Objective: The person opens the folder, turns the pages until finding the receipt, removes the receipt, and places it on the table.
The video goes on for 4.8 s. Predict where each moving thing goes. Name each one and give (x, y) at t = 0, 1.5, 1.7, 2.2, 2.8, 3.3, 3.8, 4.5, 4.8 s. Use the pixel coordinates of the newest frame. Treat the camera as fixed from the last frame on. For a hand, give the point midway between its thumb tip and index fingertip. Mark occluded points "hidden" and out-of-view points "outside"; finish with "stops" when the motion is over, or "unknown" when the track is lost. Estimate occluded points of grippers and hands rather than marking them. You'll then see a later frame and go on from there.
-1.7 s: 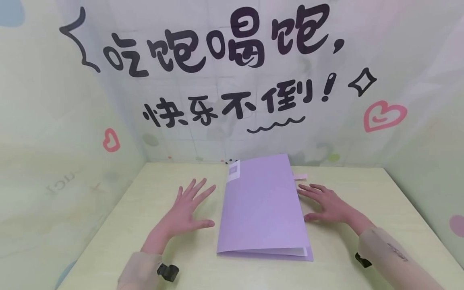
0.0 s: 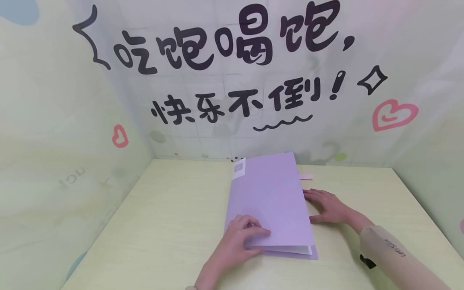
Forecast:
purple folder: (268, 204) (231, 202) (222, 196) (204, 192) (194, 194) (189, 202) (190, 205) stops
left hand: (260, 242) (211, 222) (201, 221) (172, 210) (145, 212) (134, 223) (139, 234) (146, 232) (151, 231)

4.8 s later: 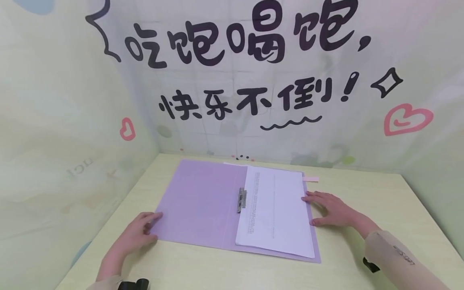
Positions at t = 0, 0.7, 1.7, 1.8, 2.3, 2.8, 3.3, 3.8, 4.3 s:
white printed page: (275, 209) (275, 209) (275, 209) (275, 209) (275, 208) (275, 207) (277, 203) (275, 197) (261, 196)
right hand: (300, 211) (294, 176) (293, 180) (293, 180) (292, 177) (291, 174) (289, 166) (279, 154) (263, 142)

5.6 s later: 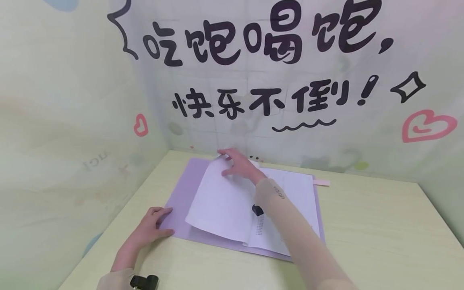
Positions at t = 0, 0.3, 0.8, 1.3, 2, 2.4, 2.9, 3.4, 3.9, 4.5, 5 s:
left hand: (167, 220) (167, 220) (167, 220) (167, 220) (168, 220) (177, 214) (193, 224) stops
right hand: (213, 162) (212, 169) (212, 177) (212, 179) (214, 186) (214, 185) (214, 185) (214, 183) (232, 171) (265, 164) (289, 170)

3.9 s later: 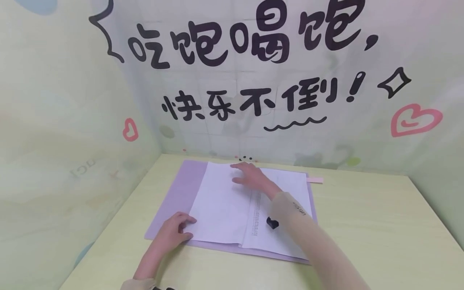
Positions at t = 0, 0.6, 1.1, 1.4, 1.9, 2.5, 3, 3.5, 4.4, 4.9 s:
white printed page: (266, 211) (266, 211) (266, 211) (266, 211) (266, 211) (266, 211) (278, 209) (279, 210) (277, 208) (277, 207)
right hand: (225, 172) (258, 165) (282, 170) (288, 174) (292, 179) (296, 182) (296, 182) (296, 179) (296, 175) (295, 169)

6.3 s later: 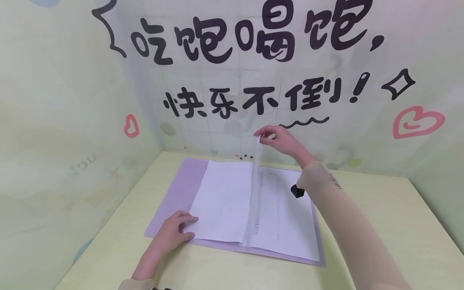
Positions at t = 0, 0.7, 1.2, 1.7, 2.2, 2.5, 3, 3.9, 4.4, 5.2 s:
white printed page: (254, 193) (233, 197) (218, 199) (214, 202) (217, 204) stops
right hand: (251, 138) (224, 142) (210, 154) (207, 167) (207, 175) (206, 177) (207, 184) (207, 184) (213, 178) (257, 163)

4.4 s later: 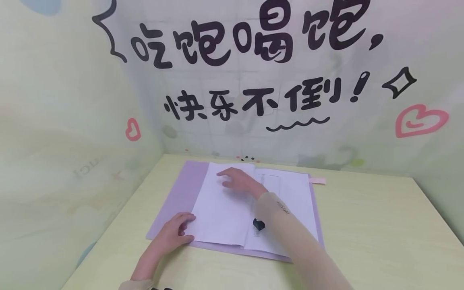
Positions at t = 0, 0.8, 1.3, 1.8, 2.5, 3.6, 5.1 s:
white printed page: (294, 201) (294, 201) (294, 201) (294, 201) (294, 201) (282, 217) (268, 212)
right hand: (214, 179) (258, 164) (288, 166) (299, 176) (299, 183) (299, 182) (292, 157)

